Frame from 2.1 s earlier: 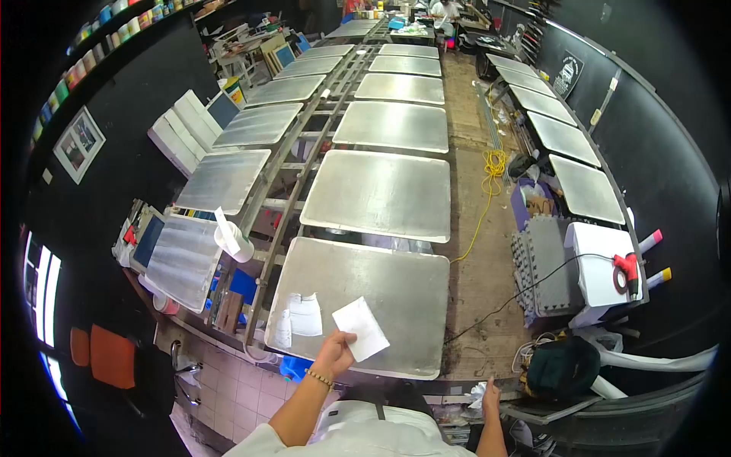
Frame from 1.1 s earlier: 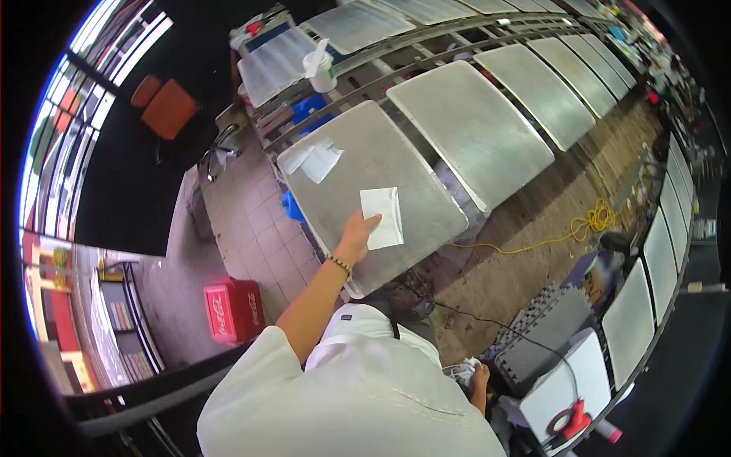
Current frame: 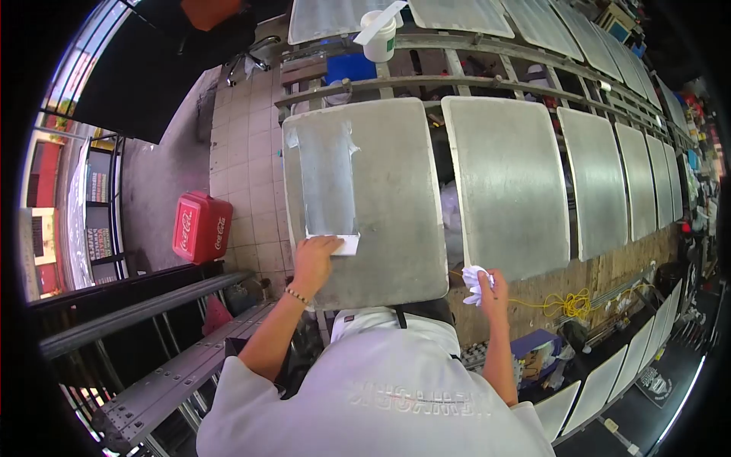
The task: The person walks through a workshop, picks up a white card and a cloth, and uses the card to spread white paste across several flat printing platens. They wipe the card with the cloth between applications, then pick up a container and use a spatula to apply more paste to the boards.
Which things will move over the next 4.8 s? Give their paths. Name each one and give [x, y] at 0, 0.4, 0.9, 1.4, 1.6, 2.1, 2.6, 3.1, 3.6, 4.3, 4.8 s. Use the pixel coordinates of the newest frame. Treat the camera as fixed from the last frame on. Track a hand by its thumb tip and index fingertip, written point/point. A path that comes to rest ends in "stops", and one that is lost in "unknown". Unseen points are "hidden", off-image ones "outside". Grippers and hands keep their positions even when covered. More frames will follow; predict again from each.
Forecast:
white rectangular card: [337, 244] [359, 136] [367, 185] [363, 223] [367, 287] [379, 127] [409, 264] [395, 116] [394, 106] [412, 258] [369, 153]
crumpled white cloth: [475, 284] [499, 254] [512, 252] [482, 208] [444, 155] stops
left hand: [325, 238]/[338, 225] [355, 155]/[367, 138] [349, 194]/[360, 177] [354, 236]/[365, 217] [357, 294]/[369, 275] [369, 138]/[379, 125] [394, 276]/[406, 256] [394, 127]/[404, 111] [384, 113]/[393, 103] [400, 270]/[411, 252] [357, 162]/[365, 148]
right hand: [480, 270]/[478, 275] [499, 245]/[501, 248] [512, 244]/[513, 248] [480, 199]/[483, 198] [447, 152]/[452, 150] [440, 149]/[448, 149] stops

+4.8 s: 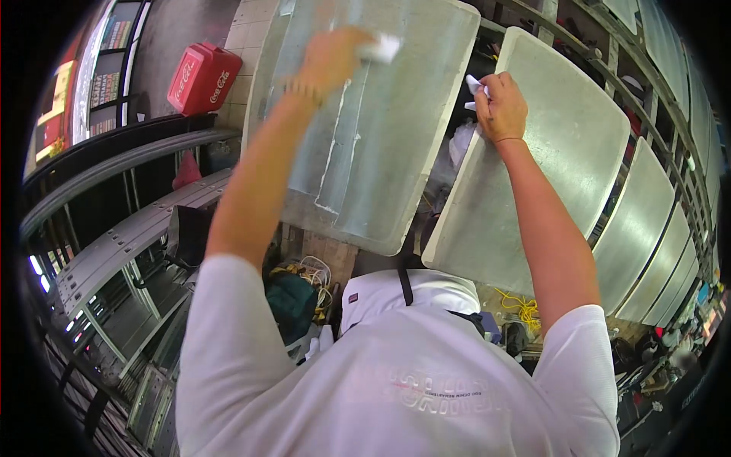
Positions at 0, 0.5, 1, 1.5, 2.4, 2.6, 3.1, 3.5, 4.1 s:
white rectangular card: [375, 47] [313, 261] outside outside [438, 140] [573, 107] [497, 207] [369, 193] [239, 181]
crumpled white cloth: [475, 91] [476, 91] [477, 91] [477, 89] [538, 117] [599, 215] [547, 242] [473, 0] outside
left hand: [353, 54]/[371, 39] [300, 267]/[316, 251] [293, 0]/outside outside [409, 154]/[445, 133] [557, 119]/[580, 112] [486, 212]/[508, 194] [340, 225]/[359, 186] [230, 209]/[230, 174]
right hand: [479, 86]/[483, 83] [479, 85]/[482, 83] [480, 87]/[483, 83] [481, 89]/[484, 83] [561, 121]/[558, 117] [613, 220]/[611, 215] [562, 236]/[558, 234] outside outside

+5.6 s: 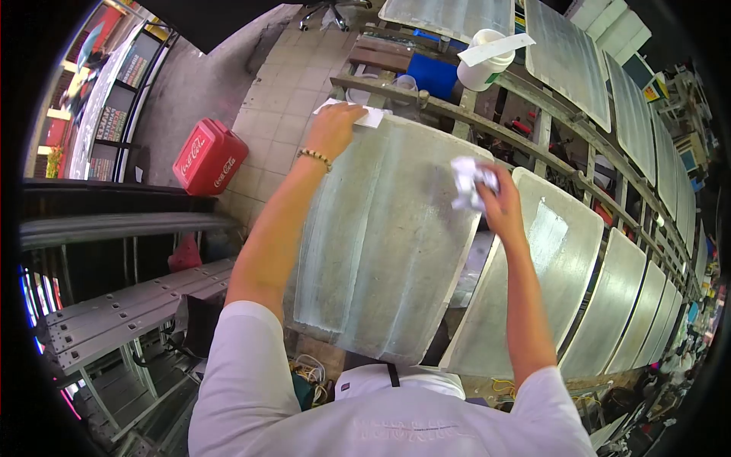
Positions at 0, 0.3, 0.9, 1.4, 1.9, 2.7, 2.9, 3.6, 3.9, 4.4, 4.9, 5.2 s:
white rectangular card: [354, 112] [322, 218] [343, 193] [315, 289] [292, 297] [342, 181] [312, 296] [334, 372] [381, 378] [376, 426] [379, 398] [391, 395]
crumpled white cloth: [472, 184] [393, 96] [478, 244] [358, 105] [346, 104] [480, 317] [472, 319] [486, 320] [414, 360] [463, 423] outside [398, 456]
left hand: [350, 122]/[364, 115] [317, 223]/[335, 211] [335, 202]/[346, 192] [298, 304]/[312, 282] [282, 318]/[288, 291] [329, 189]/[344, 178] [307, 308]/[320, 292] [310, 359]/[317, 362] [353, 383]/[353, 373] [361, 410]/[373, 419] [394, 371]/[390, 342] [413, 371]/[408, 349]
right hand: [477, 182]/[480, 164] [398, 94]/[397, 77] [485, 229]/[486, 220] [368, 97]/[354, 89] [352, 96]/[338, 95] [487, 308]/[485, 305] [481, 317]/[479, 313] [504, 317]/[493, 301] [419, 360]/[407, 342] [489, 411]/[465, 399] outside [423, 456]/outside

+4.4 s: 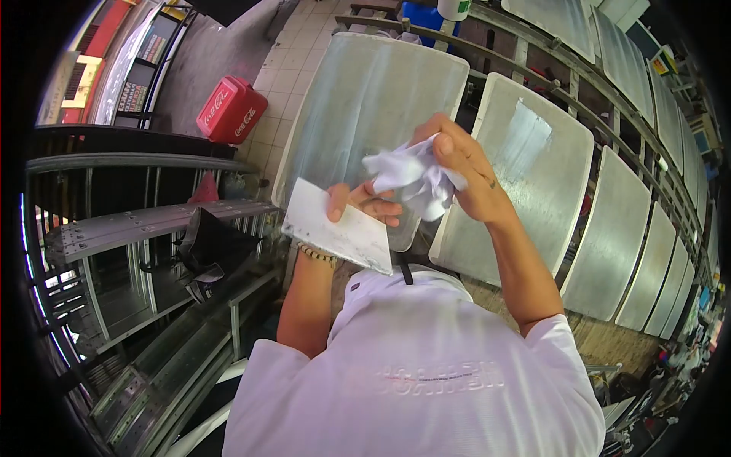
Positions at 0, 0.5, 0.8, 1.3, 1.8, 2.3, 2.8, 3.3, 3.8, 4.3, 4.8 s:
white rectangular card: [337, 228] [355, 241] [369, 245] [371, 200] [365, 45] [336, 175] [318, 157] [362, 47] [305, 177] [313, 162] [375, 73]
crumpled white cloth: [413, 177] [322, 205] [342, 214] [393, 202] [463, 221] stops
left hand: [323, 199]/[334, 216] [368, 199]/[367, 177] [389, 210]/[386, 193] [358, 179]/[369, 178] [359, 47]/[366, 41] [330, 186]/[341, 173] [303, 163]/[313, 152] [349, 47]/[358, 43] [294, 186]/[309, 173] [298, 168]/[313, 157] [360, 75]/[369, 68]
right hand: [428, 135]/[412, 150] [349, 223]/[327, 213] [373, 230]/[358, 226] [419, 212]/[409, 210] [472, 221]/[470, 216] stops

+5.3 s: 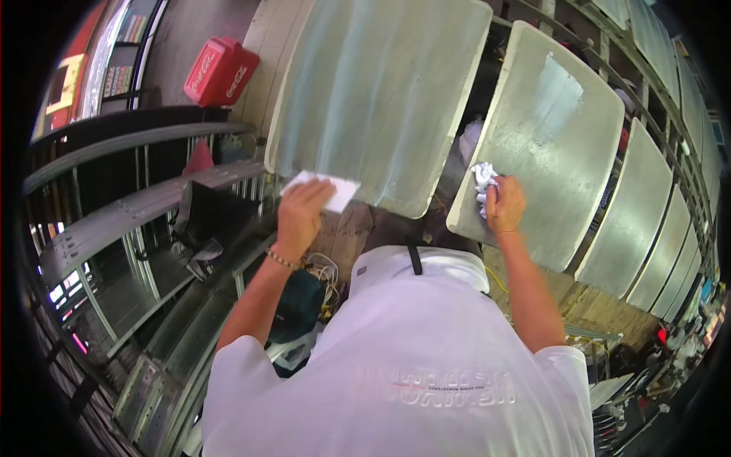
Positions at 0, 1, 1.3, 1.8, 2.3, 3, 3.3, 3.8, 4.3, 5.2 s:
white rectangular card: [326, 190] [376, 217] [413, 124] [446, 52] [469, 12] [389, 242] [447, 67] [416, 88] [358, 154] outside
left hand: [318, 196]/[333, 181] [368, 227]/[385, 209] [400, 133]/[420, 117] [446, 54]/[459, 45] [457, 11]/[464, 8] [381, 247]/[395, 231] [424, 73]/[438, 60] [407, 97]/[423, 85] [350, 169]/[368, 153] outside

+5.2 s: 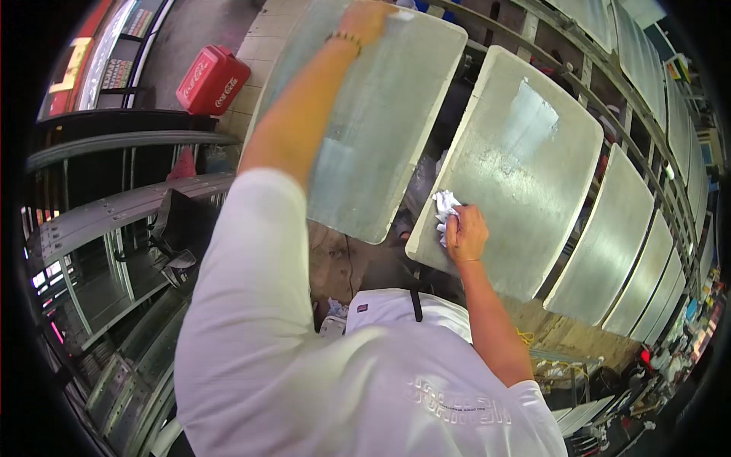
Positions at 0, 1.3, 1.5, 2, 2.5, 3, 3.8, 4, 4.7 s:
white rectangular card: [400, 15] [346, 28] [297, 128] [262, 242] [469, 261] [575, 304] [591, 317] [596, 324] [597, 332]
crumpled white cloth: [445, 211] [446, 212] [446, 214] [460, 215] [553, 268] [582, 306] [599, 320] [599, 311] [611, 306]
left hand: [376, 20]/[384, 15] [335, 36]/[341, 25] [293, 143]/[306, 127] [260, 250]/[257, 234] [457, 269]/[460, 238] [579, 307]/[579, 291] [597, 321]/[590, 306] [603, 326]/[597, 312] [605, 332]/[601, 315]
right hand: [453, 213]/[455, 206] [453, 214]/[454, 207] [453, 214]/[454, 206] [474, 206]/[473, 203] [580, 261]/[569, 243] [581, 314]/[591, 288] [591, 332]/[603, 303] [601, 311]/[604, 297] [621, 295]/[613, 294]

